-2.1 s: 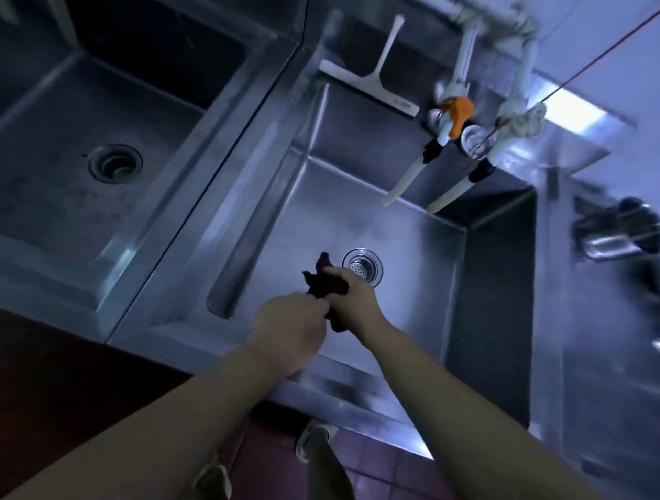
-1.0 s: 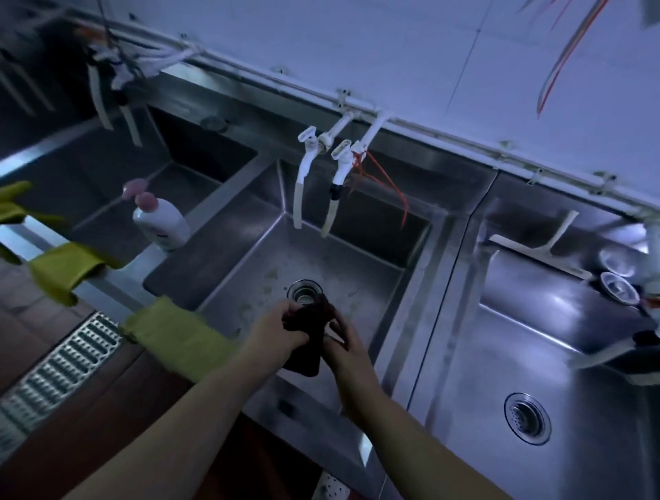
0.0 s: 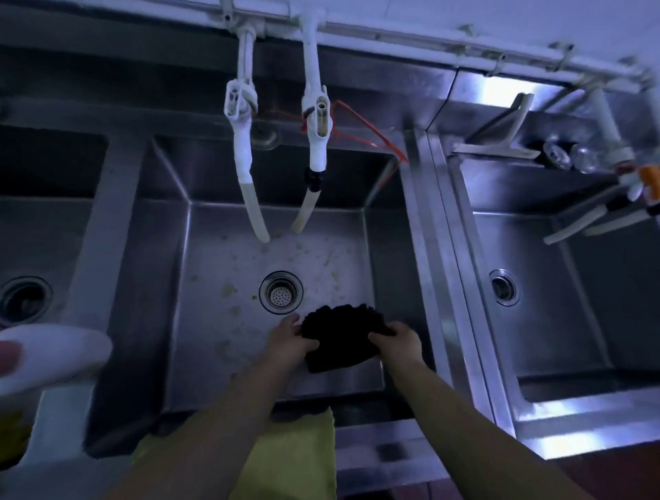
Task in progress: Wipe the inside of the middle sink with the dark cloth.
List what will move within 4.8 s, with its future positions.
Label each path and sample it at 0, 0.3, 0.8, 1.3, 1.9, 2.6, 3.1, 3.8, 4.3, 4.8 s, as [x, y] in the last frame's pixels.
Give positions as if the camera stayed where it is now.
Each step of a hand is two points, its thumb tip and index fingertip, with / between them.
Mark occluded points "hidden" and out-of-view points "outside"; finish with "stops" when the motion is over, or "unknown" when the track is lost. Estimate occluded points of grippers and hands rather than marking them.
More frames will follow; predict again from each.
dark brown cloth: [341, 335] [349, 337] [340, 332] [344, 328] [342, 249] [322, 272] [315, 253] [219, 267] [316, 236] [276, 215]
left hand: [316, 345]/[297, 318] [294, 346]/[280, 331] [272, 342]/[267, 311] [272, 338]/[268, 303] [275, 351]/[265, 303] [273, 349]/[265, 302] [271, 346]/[264, 301] [272, 350]/[261, 302] [271, 349]/[262, 301] [260, 325]/[264, 309]
right hand: [371, 339]/[377, 330] [367, 351]/[375, 338] [334, 331]/[367, 335] [327, 327]/[364, 330] [326, 249]/[353, 242] [307, 294]/[310, 268] [293, 267]/[307, 243] [215, 290]/[201, 267] [308, 246]/[318, 225] [263, 211]/[286, 214]

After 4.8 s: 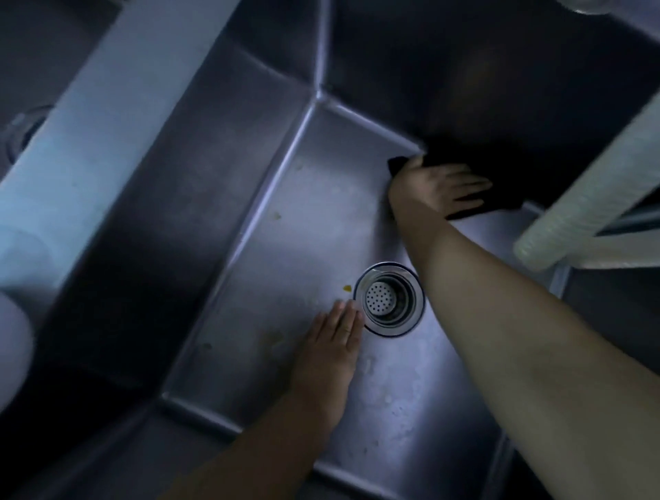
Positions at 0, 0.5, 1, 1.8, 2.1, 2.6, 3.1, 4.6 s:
dark brown cloth: [443, 177] [321, 133] [324, 133] [395, 212] [467, 247] [329, 311] [399, 395] [293, 219]
left hand: [348, 353]/[360, 319] [354, 380]/[354, 351] [355, 396]/[363, 330] [343, 358]/[359, 305] [346, 382]/[340, 327] [272, 436]/[274, 356] outside outside
right hand: [428, 161]/[457, 181] [292, 157]/[309, 113] [307, 169]/[306, 124] [371, 244]/[382, 202] [426, 260]/[457, 227] [321, 363]/[305, 316] [387, 463]/[378, 401] [245, 246]/[274, 202]

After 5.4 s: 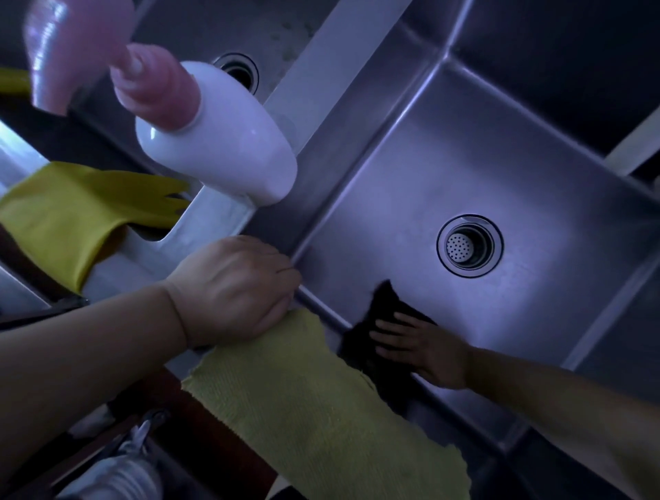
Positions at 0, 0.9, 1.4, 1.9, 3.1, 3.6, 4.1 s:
dark brown cloth: [386, 328] [360, 317] [393, 358] [427, 393] [464, 344] [494, 361] [451, 335]
left hand: [294, 288]/[274, 293] [294, 290]/[273, 296] [295, 290]/[275, 298] [296, 291]/[277, 298] [303, 306]/[275, 311] [454, 345]/[464, 349] [410, 368]/[455, 344]
right hand: [398, 357]/[372, 343] [367, 345]/[342, 321] [393, 378]/[370, 354] [428, 405]/[408, 397] [454, 364]/[453, 330] outside outside

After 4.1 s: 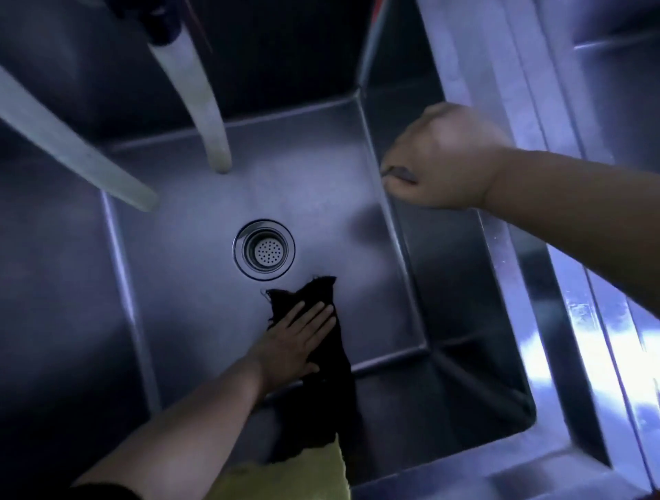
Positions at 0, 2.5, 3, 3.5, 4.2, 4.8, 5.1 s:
dark brown cloth: [307, 322] [398, 356] [407, 387] [329, 399] [333, 305] [256, 159] [245, 169]
left hand: [309, 374]/[321, 320] [428, 371]/[431, 351] [438, 394]/[450, 365] [350, 389]/[351, 390] [364, 336]/[370, 295] [297, 172]/[273, 133] [285, 172]/[251, 137]

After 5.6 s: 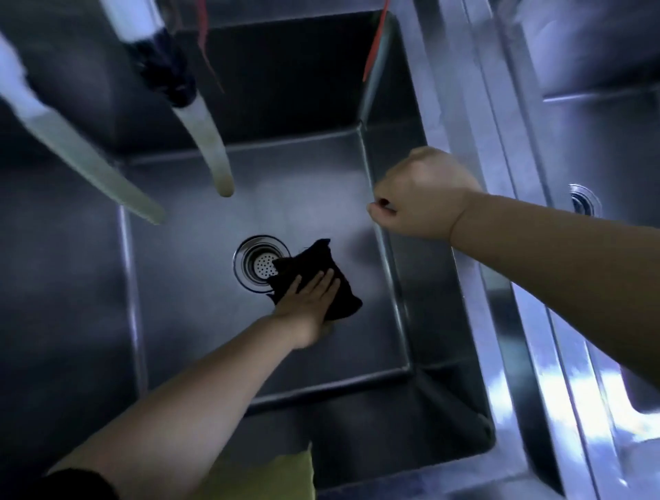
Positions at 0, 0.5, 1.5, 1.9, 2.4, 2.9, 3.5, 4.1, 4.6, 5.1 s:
dark brown cloth: [313, 282] [299, 294] [293, 184] [170, 243] [302, 185] [188, 161] [192, 238] [304, 225] [206, 227] [160, 273]
left hand: [334, 321]/[335, 277] [260, 366]/[245, 327] [240, 309]/[220, 274] [230, 307]/[206, 272] [219, 300]/[191, 271] [201, 330]/[180, 308] [158, 308]/[150, 297] [139, 313]/[131, 288] [115, 480]/[126, 452] [122, 470]/[118, 494]
right hand: [373, 198]/[406, 207] [320, 284]/[323, 276] [278, 200]/[295, 159] [165, 272]/[148, 237] [298, 194]/[309, 164] [163, 172]/[207, 148] [201, 265]/[174, 239] [287, 243]/[296, 208] [192, 255]/[188, 216] [171, 299]/[135, 278]

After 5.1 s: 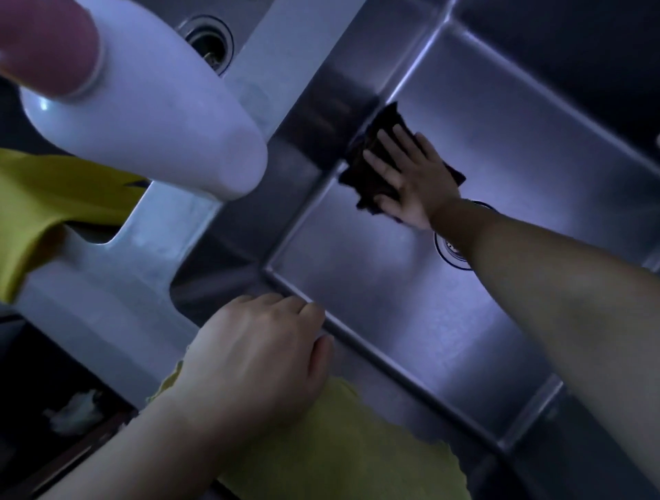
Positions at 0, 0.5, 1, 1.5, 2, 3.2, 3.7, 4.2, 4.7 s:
dark brown cloth: [392, 167] [320, 254] [391, 235] [386, 251] [469, 281] [546, 264] [489, 392] [585, 289] [636, 217]
left hand: [326, 335]/[303, 349] [330, 333]/[311, 341] [327, 336]/[303, 356] [329, 337]/[302, 349] [369, 367]/[339, 370] [439, 437]/[413, 445] [448, 448]/[412, 458] [447, 443]/[418, 453] [438, 434]/[414, 446]
right hand: [378, 198]/[371, 152] [301, 289]/[287, 253] [397, 265]/[387, 223] [367, 286]/[366, 242] [445, 301]/[454, 256] [501, 270]/[545, 242] [449, 391]/[500, 379] [540, 277]/[607, 274] [583, 219]/[645, 195]

